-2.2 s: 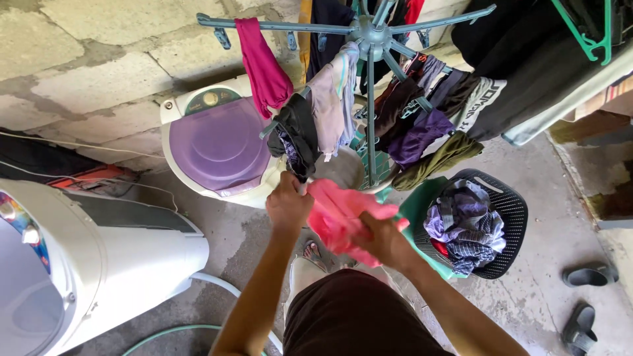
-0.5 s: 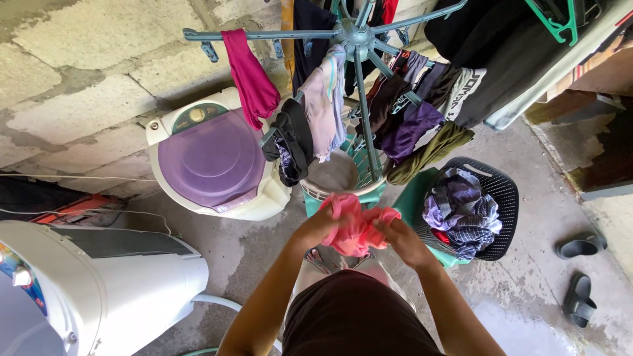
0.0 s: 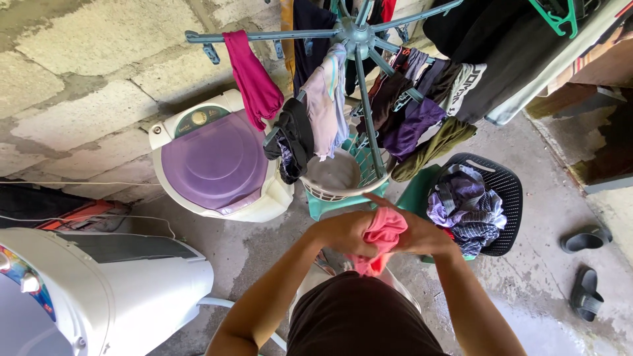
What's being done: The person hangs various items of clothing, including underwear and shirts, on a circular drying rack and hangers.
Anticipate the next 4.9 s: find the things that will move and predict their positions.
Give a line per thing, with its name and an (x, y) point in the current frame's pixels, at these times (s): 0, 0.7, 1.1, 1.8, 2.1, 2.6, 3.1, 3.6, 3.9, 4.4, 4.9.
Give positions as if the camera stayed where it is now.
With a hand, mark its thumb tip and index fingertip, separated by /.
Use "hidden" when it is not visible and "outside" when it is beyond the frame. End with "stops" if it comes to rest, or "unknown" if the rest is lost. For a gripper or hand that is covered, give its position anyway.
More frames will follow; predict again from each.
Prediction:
coral pink underwear: (382, 237) (365, 126) (348, 105) (357, 102) (357, 106) (355, 109) (360, 116) (372, 130) stops
lavender boxer briefs with grey waistband: (450, 198) (450, 198) (450, 198) (450, 198) (450, 198) (450, 198) (450, 198) (450, 198) (450, 198) (570, 178) outside
left hand: (375, 254)/(394, 222) (369, 96)/(373, 97) (351, 54)/(340, 56) (356, 108)/(354, 96) (349, 110)/(344, 105) (349, 113)/(344, 107) (364, 144)/(358, 141) (489, 217)/(489, 212) (462, 238)/(462, 229) (476, 211)/(470, 206) (521, 199)/(509, 176)
right hand: (382, 261)/(371, 199) (397, 103)/(382, 106) (370, 77)/(375, 71) (380, 124)/(380, 108) (377, 106)/(380, 94) (377, 110)/(381, 102) (394, 133)/(395, 126) (453, 221)/(456, 221) (481, 233)/(487, 224) (482, 250)/(482, 236) (511, 202)/(512, 176)

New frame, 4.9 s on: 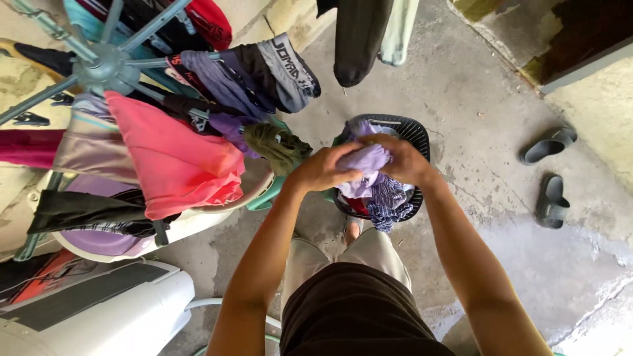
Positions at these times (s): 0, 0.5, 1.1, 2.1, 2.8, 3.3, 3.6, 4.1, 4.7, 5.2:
coral pink underwear: (178, 160) (178, 160) (178, 160) (150, 156) (148, 161) (116, 140) (103, 138) (84, 157) stops
lavender boxer briefs with grey waistband: (364, 166) (349, 196) (306, 251) (231, 251) (227, 213) (201, 199) (194, 224) (160, 268) (161, 276) (187, 294)
left hand: (361, 178)/(360, 146) (303, 191)/(322, 172) (273, 269)/(276, 246) (158, 208)/(145, 189) (112, 130)/(114, 130) (75, 116)/(67, 112) (92, 140)/(90, 141) (133, 283)/(154, 256) (65, 300)/(119, 278) (48, 319)/(145, 287)
right hand: (372, 172)/(362, 145) (394, 215)/(371, 187) (325, 267)/(323, 253) (195, 206)/(189, 167) (162, 181)/(165, 161) (143, 159)/(152, 138) (175, 222)/(173, 196) (153, 287)/(158, 248) (201, 275)/(199, 253) (228, 276)/(231, 259)

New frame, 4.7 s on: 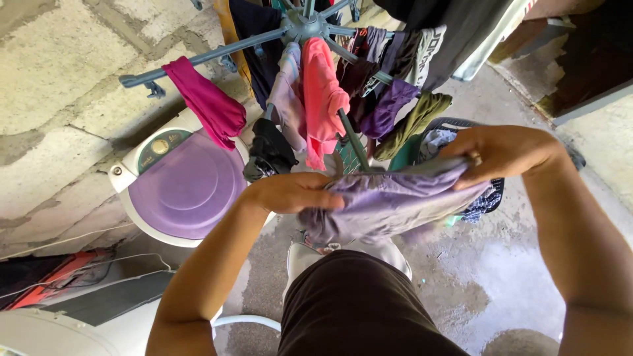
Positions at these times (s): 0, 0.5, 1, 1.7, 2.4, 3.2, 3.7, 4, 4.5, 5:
lavender boxer briefs with grey waistband: (391, 205) (392, 221) (389, 232) (341, 154) (343, 152) (341, 157) (349, 159) (352, 165) stops
dark striped underwear: hidden hidden hidden hidden hidden hidden hidden hidden (450, 148) (469, 146)
left hand: (340, 209)/(351, 206) (354, 214)/(393, 208) (372, 249)/(376, 208) (327, 127)/(338, 126) (344, 141)/(347, 135) (343, 138)/(332, 120) (363, 169)/(355, 164) (346, 189)/(337, 185) (335, 218)/(330, 210) (472, 186)/(458, 170)
right hand: (455, 194)/(428, 184) (452, 207)/(425, 204) (434, 223)/(408, 213) (373, 127)/(360, 126) (371, 136)/(359, 136) (379, 125)/(386, 119) (374, 163)/(377, 168) (392, 152)/(390, 160) (476, 185)/(477, 186) (484, 157)/(491, 161)

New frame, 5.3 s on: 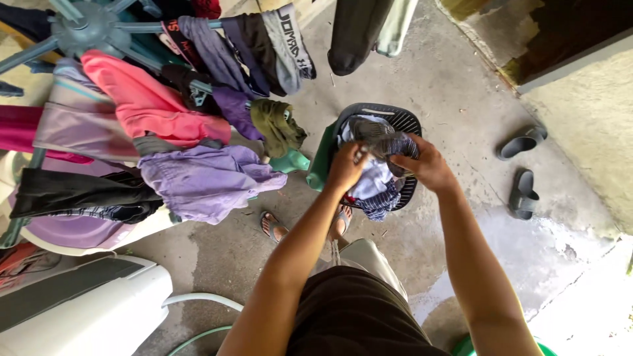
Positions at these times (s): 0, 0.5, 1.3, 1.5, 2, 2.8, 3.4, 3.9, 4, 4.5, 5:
dark striped underwear: (384, 146) (397, 156) (277, 222) (203, 278) (140, 312) (99, 257) (32, 220) outside (2, 188) outside outside
magenta underwear: (20, 129) (20, 129) (20, 129) (20, 129) (20, 129) (20, 129) (20, 129) (17, 136) (21, 141) outside outside
left hand: (369, 153)/(366, 145) (350, 158)/(345, 118) (155, 226)/(146, 244) (135, 320)/(119, 277) outside/(104, 328) (27, 280)/(65, 252) outside outside outside outside outside
right hand: (391, 159)/(393, 141) (433, 133)/(425, 118) (352, 216)/(344, 199) (201, 288)/(177, 278) (118, 339)/(119, 301) (35, 275)/(68, 259) outside/(28, 220) outside outside outside outside

